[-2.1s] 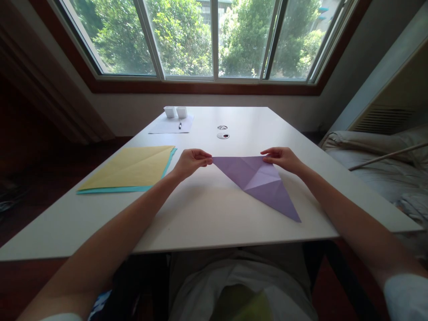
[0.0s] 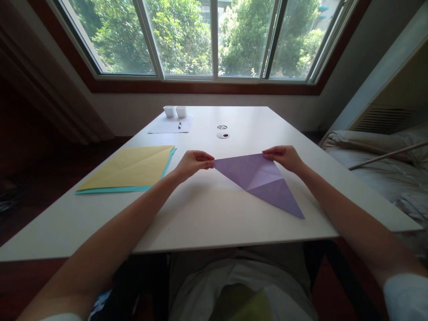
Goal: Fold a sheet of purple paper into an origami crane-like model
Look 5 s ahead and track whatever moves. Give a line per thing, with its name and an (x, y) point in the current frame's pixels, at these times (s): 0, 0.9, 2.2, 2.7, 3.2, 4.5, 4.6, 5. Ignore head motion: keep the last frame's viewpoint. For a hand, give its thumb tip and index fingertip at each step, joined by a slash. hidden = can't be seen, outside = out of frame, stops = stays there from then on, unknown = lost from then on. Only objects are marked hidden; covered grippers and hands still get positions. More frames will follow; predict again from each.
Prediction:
left hand: (216, 163)/(214, 161) (214, 159)/(211, 156) (213, 168)/(219, 161) (234, 186)/(224, 170) (232, 184)/(226, 170) (213, 155)/(212, 154) stops
right hand: (265, 157)/(263, 153) (267, 155)/(265, 151) (257, 168)/(254, 166) (257, 167)/(254, 165) (257, 168)/(255, 166) (264, 156)/(262, 152) stops

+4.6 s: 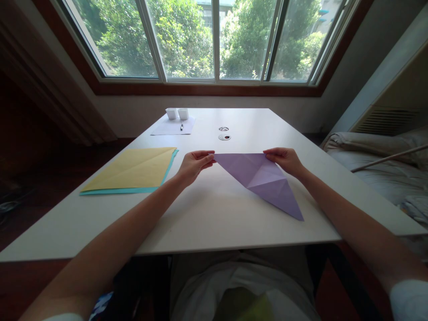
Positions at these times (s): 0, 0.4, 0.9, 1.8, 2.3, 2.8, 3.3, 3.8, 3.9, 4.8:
purple paper sheet: (259, 177) (259, 177) (260, 177) (263, 186) stops
left hand: (215, 156)/(215, 153) (215, 156)/(213, 155) (215, 156)/(214, 156) (212, 171)/(215, 170) (208, 170)/(215, 169) (214, 171)/(215, 170) (211, 172)/(218, 173) (212, 174)/(216, 178) (212, 175)/(216, 179) (208, 185)/(225, 178)
right hand: (266, 157)/(264, 153) (266, 157)/(264, 153) (267, 157)/(264, 152) (262, 167)/(257, 166) (261, 167)/(257, 167) (261, 167)/(257, 167) (260, 167)/(256, 168) (260, 168)/(255, 168) (259, 168)/(255, 172) (260, 169)/(255, 172)

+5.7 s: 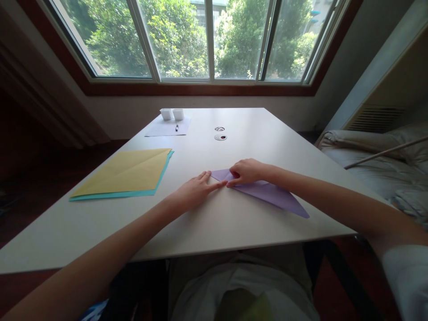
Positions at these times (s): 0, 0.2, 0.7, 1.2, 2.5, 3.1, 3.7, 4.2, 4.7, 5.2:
purple paper sheet: (258, 188) (257, 190) (253, 187) (255, 186) (226, 179) (223, 177) (223, 175) (224, 174) (223, 161) (229, 173)
left hand: (206, 188)/(226, 183) (206, 188)/(226, 182) (205, 187)/(226, 182) (204, 187)/(225, 182) (223, 184)/(227, 172) (219, 181)/(211, 163) (216, 178)/(210, 152) (214, 164)/(209, 147) (212, 162)/(207, 135) (224, 205)/(226, 204)
right hand: (227, 187)/(237, 180) (228, 190)/(237, 180) (248, 203)/(250, 184) (281, 225)/(276, 201) (264, 167)/(266, 166) (267, 166)/(265, 165) (263, 168)/(263, 166) (264, 165)/(266, 164) (268, 161)/(266, 159) (273, 168)/(261, 172)

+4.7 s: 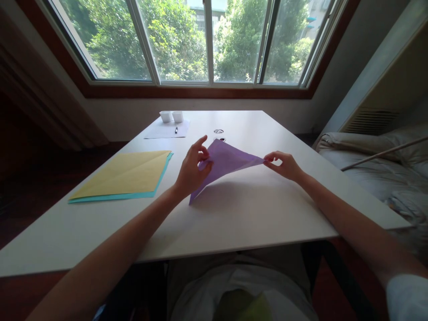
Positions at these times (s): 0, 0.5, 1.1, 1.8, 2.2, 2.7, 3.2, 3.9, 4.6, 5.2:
purple paper sheet: (222, 163) (228, 175) (225, 175) (225, 179) (225, 180) (224, 177) (225, 177) (227, 178) (228, 183) (231, 187)
left hand: (211, 164)/(206, 138) (223, 206)/(225, 205) (223, 191)/(228, 181) (200, 169)/(205, 164) (199, 170)/(198, 169) (201, 172)/(198, 170) (199, 178)/(199, 172) (185, 180)/(184, 179) (186, 177)/(187, 178) (200, 176)/(187, 182)
right hand: (266, 163)/(264, 161) (272, 170)/(259, 173) (264, 177)/(255, 175) (264, 173)/(257, 173) (264, 172)/(258, 172) (265, 173)/(262, 171) (266, 172)/(266, 172) (268, 172)/(266, 175) (271, 174)/(268, 178) (270, 175)/(268, 178)

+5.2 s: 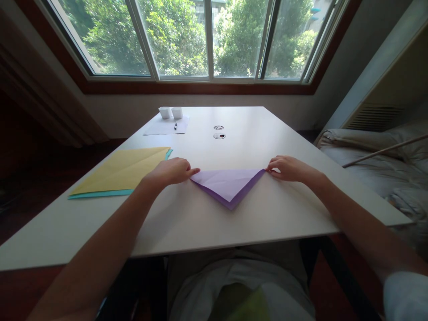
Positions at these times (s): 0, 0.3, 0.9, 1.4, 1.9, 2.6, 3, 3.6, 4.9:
left hand: (199, 173)/(186, 179) (211, 179)/(197, 176) (212, 181)/(220, 177) (236, 192)/(239, 176) (236, 195)/(240, 179) (236, 200)/(238, 182) (234, 201)/(238, 183) (229, 205)/(236, 186) (229, 206)/(235, 187)
right hand: (270, 171)/(268, 175) (263, 166)/(269, 174) (260, 169)/(268, 174) (263, 168)/(269, 172) (262, 167)/(263, 169) (261, 170)/(263, 170) (264, 170)/(264, 171) (265, 172)/(264, 172) (273, 173)/(266, 176)

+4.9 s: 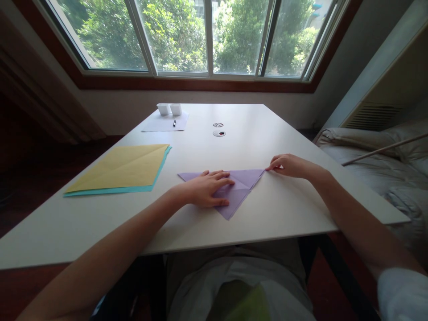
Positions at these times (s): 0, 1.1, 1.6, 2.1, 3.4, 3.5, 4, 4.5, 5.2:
purple paper sheet: (226, 189) (229, 184) (233, 174) (233, 175) (234, 175) (235, 174) (236, 173) (237, 173) (237, 180)
left hand: (229, 204)/(235, 185) (200, 192)/(209, 172) (204, 172)/(207, 157) (206, 174)/(214, 169) (206, 172)/(207, 165) (205, 171)/(205, 165) (206, 171)/(207, 170) (202, 170)/(201, 171) (198, 167)/(204, 168)
right hand: (273, 170)/(266, 174) (261, 171)/(255, 172) (262, 162)/(259, 159) (259, 168)/(254, 168) (264, 176)/(263, 165) (263, 176)/(262, 162) (266, 170)/(260, 169) (266, 166)/(264, 165) (270, 166)/(263, 166)

